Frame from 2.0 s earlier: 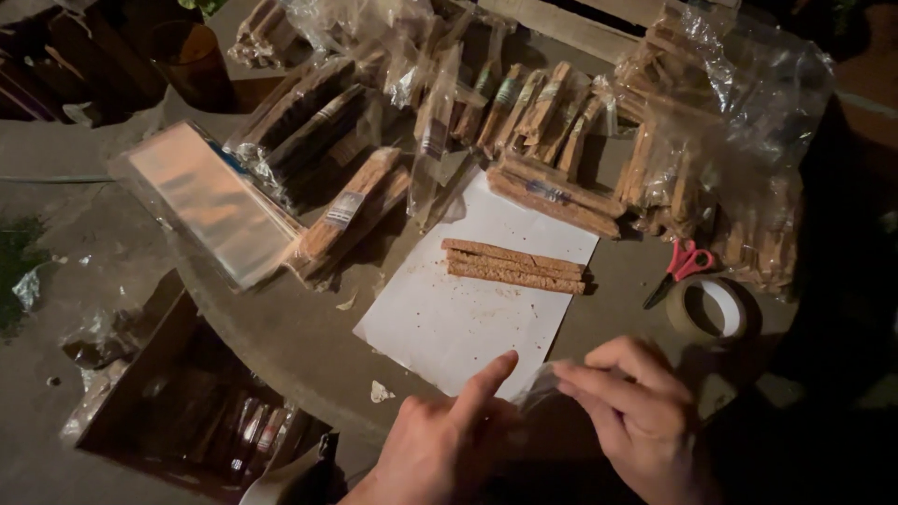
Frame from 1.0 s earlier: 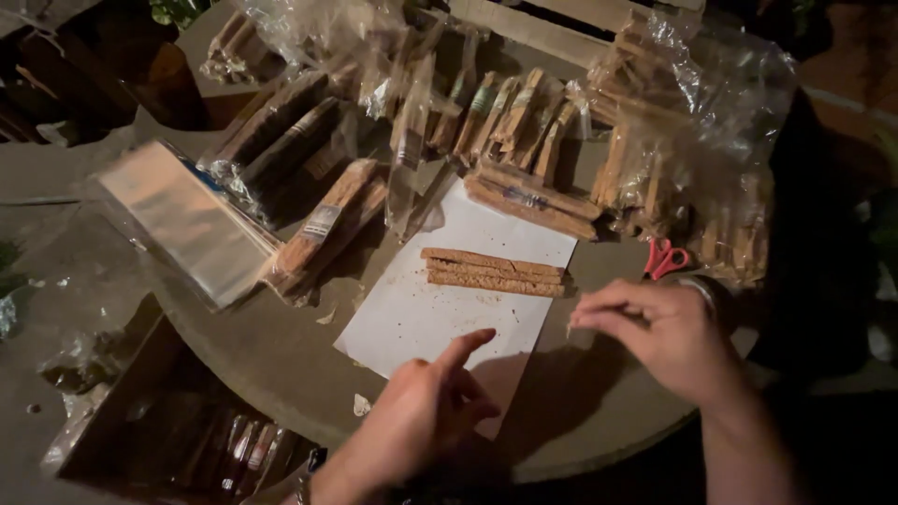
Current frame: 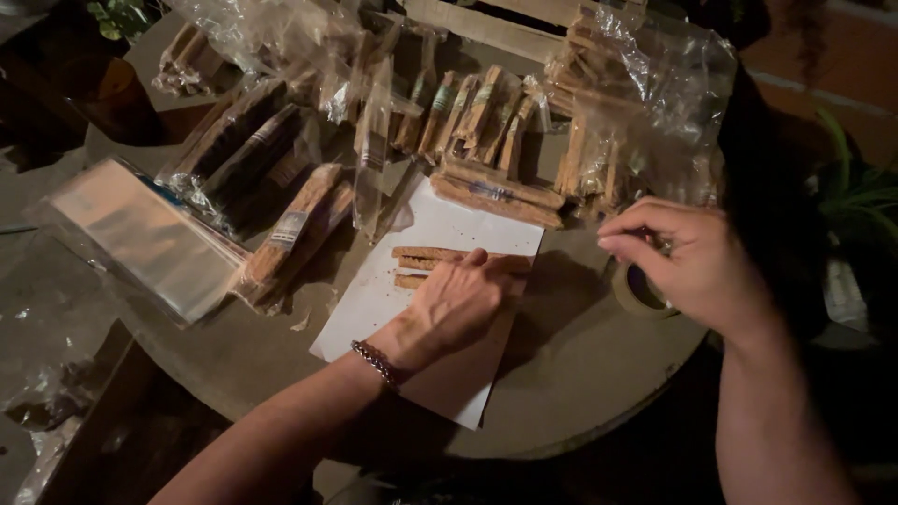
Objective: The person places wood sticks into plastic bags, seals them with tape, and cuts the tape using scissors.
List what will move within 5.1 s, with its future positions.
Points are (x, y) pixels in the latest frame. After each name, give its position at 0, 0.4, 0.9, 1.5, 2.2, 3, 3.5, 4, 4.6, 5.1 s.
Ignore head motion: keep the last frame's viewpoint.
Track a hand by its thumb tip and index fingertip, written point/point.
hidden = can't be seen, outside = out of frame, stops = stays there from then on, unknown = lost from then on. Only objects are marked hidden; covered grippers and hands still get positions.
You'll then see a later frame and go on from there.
clear plastic bag: (564, 255) (568, 243) (502, 241) (513, 222) (541, 237) (587, 233) (549, 245) stops
rough brown wood stick: (456, 285) (459, 241) (515, 104) (515, 159) (530, 263) (590, 261) (549, 280) (563, 285) (556, 276) (564, 270)
thin brown wood stick: (456, 265) (456, 265) (456, 265) (456, 265) (456, 265) (486, 173) (637, 113) (613, 122) (612, 133) (531, 263)
left hand: (484, 289)/(485, 305) (461, 227)/(471, 216) outside (529, 138)/(524, 132) (487, 290)/(456, 287) (461, 218)/(475, 199) (631, 33)/(619, 16) (621, 95)/(625, 67) (655, 175)/(631, 108) (584, 157)/(615, 115)
right hand: (601, 245)/(598, 236) (608, 231)/(602, 218) (517, 239)/(510, 216) (533, 197)/(539, 202) (569, 198)/(566, 196) (620, 207)/(619, 202) (587, 234)/(572, 203) (576, 236)/(566, 218) (583, 221)/(579, 203) (593, 211)/(583, 197)

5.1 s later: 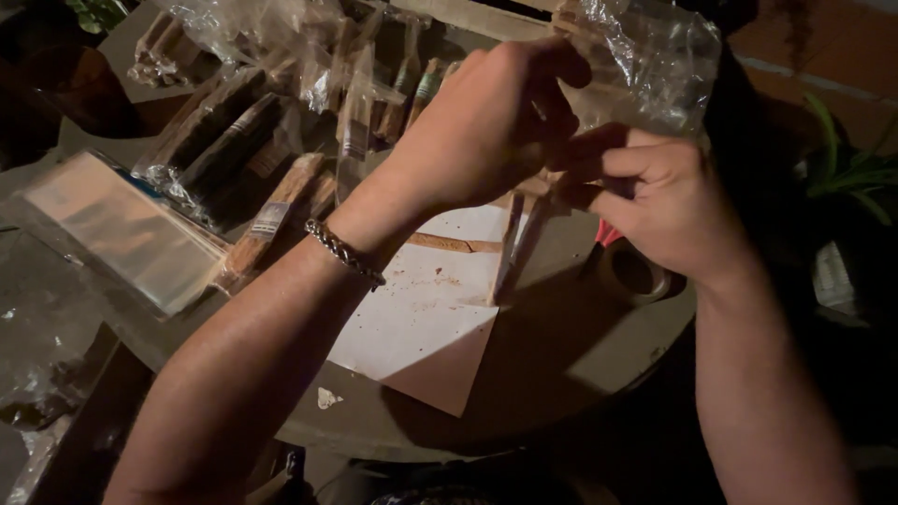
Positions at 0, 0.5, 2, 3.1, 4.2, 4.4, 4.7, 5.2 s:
clear plastic bag: (526, 231) (533, 225) (550, 216) (606, 207) (537, 228) stops
rough brown wood stick: (528, 245) (532, 242) (550, 237) (604, 228) (532, 245) (532, 244) stops
thin brown wood stick: (507, 245) (506, 242) (524, 234) (587, 219) (518, 251) stops
short broken piece of wood stick: (485, 247) hidden hidden (521, 236) hidden hidden hidden hidden
left hand: (556, 136)/(585, 92) (458, 234)/(471, 218) (477, 238)/(474, 238) (543, 253)/(547, 255) (591, 116)/(558, 103) (591, 114)/(602, 135) (649, 138)/(587, 147) (470, 163)/(500, 95)
right hand: (567, 192)/(557, 177) (558, 190)/(554, 186) (579, 202)/(577, 195) (656, 182)/(654, 180) (586, 193)/(582, 183) (591, 198)/(589, 163) (603, 202)/(588, 162) (580, 185)/(580, 181)

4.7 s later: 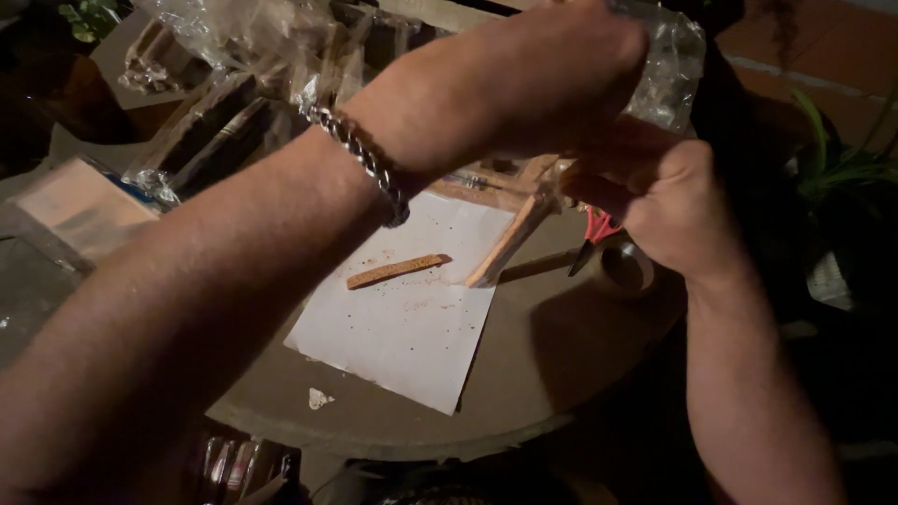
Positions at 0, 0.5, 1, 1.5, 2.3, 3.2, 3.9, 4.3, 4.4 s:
cracked brown wood stick: (397, 271) (397, 271) (411, 234) (521, 97) (542, 185) hidden hidden hidden hidden
left hand: (626, 131)/(566, 141) (455, 160)/(482, 92) (400, 226)/(403, 240) (545, 28)/(551, 31) (585, 120)/(567, 124) (489, 258)/(478, 263) (487, 263)/(487, 281) (486, 269)/(485, 285) (485, 270)/(487, 284)
right hand: (585, 196)/(569, 156) (561, 179)/(560, 174) (555, 182)/(554, 174) (559, 182)/(556, 177) (568, 178)/(561, 163) (557, 175)/(557, 165) (571, 141)/(561, 105) (559, 202)/(500, 143) (564, 202)/(496, 153)

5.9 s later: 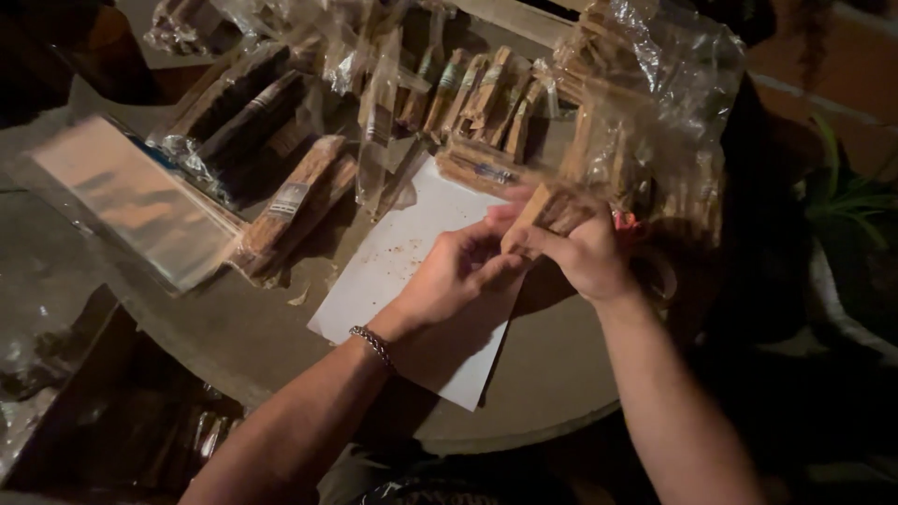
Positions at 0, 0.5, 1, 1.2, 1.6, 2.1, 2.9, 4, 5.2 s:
clear plastic bag: (540, 222) (544, 219) (541, 217) (534, 214) (511, 218) (533, 229) (526, 244) (464, 279) (482, 248)
rough brown wood stick: hidden (553, 230) (551, 225) (550, 227) (546, 231) (542, 236) (528, 256) (475, 287) hidden
thin brown wood stick: hidden hidden hidden hidden hidden hidden (520, 246) (464, 277) hidden
cracked brown wood stick: hidden hidden hidden hidden hidden hidden (510, 238) (459, 268) hidden
left hand: (523, 264)/(526, 245) (507, 279)/(516, 257) (514, 269)/(519, 245) (516, 256)/(518, 241) (514, 255)/(509, 251) (504, 269)/(501, 269) (460, 252)/(461, 254) (446, 248)/(450, 243) (511, 272)/(479, 282)
right hand: (503, 231)/(508, 194) (520, 206)/(521, 177) (517, 209)/(518, 183) (511, 206)/(507, 182) (510, 164)/(498, 152) (572, 141)/(562, 141) (564, 198)/(559, 194) (545, 235)/(521, 254) (479, 207)/(464, 191)

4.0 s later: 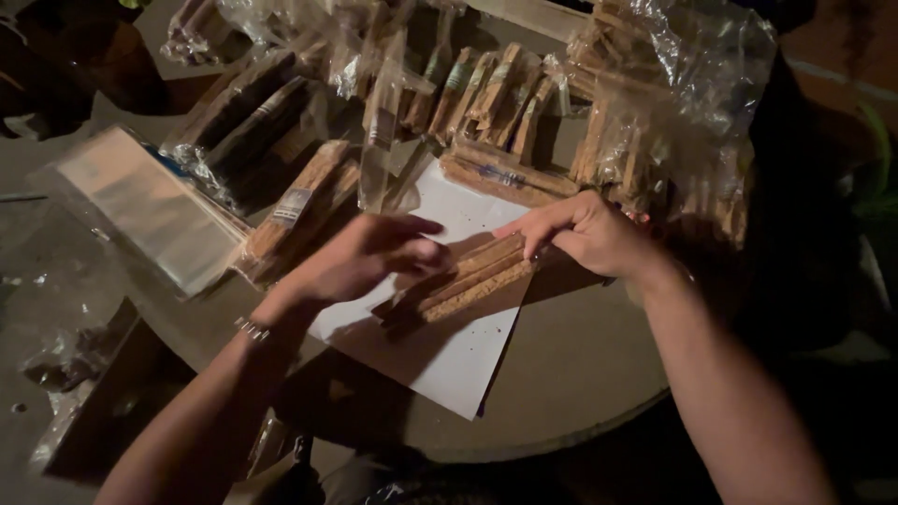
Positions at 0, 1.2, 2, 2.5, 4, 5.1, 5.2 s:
clear plastic bag: (463, 285) (477, 253) (506, 242) (478, 258) (478, 285) (497, 234) (498, 234)
rough brown wood stick: (474, 293) hidden (516, 263) hidden hidden hidden hidden
left hand: (439, 254)/(447, 248) (504, 280)/(470, 290) (483, 338)/(478, 303) (484, 218)/(455, 171) (496, 260)/(499, 238) (508, 302)/(511, 239) (509, 300)/(512, 239)
right hand: (547, 239)/(521, 259) (475, 211)/(462, 195) (494, 209)/(487, 195) (449, 216)/(445, 205) (467, 237)/(455, 225) (481, 192)/(457, 196) (478, 197)/(458, 198)

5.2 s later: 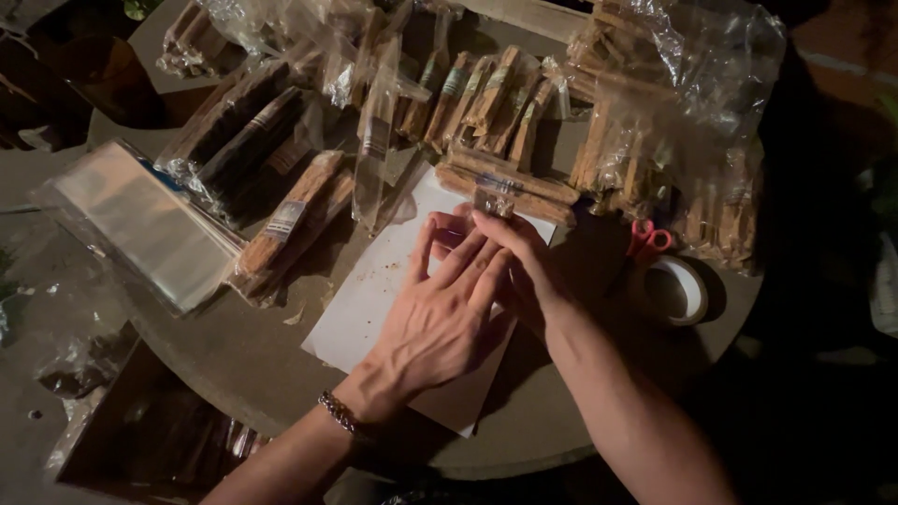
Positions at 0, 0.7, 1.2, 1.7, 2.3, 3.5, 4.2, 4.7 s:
clear plastic bag: (491, 245) (469, 283) (469, 278) (487, 259) (486, 265) (420, 307) (431, 309) (431, 309)
rough brown wood stick: hidden hidden hidden (497, 270) (496, 279) (429, 317) stops
roll of tape: (669, 290) (669, 290) (669, 290) (669, 290) (669, 290) (669, 290) (667, 296) (525, 465)
left hand: (504, 312)/(506, 251) (450, 227)/(441, 236) (466, 228)/(460, 238) (462, 325)/(472, 313) (463, 335)/(462, 313) (370, 336)/(368, 320) (369, 422)/(382, 401) (498, 500)/(508, 410)
right hand: (470, 208)/(452, 207) (468, 215)/(457, 214) (460, 208)/(453, 208) (499, 204)/(474, 195) (502, 203)/(479, 190) (466, 294)/(467, 273) (635, 321)/(655, 296) (547, 484)/(537, 448)

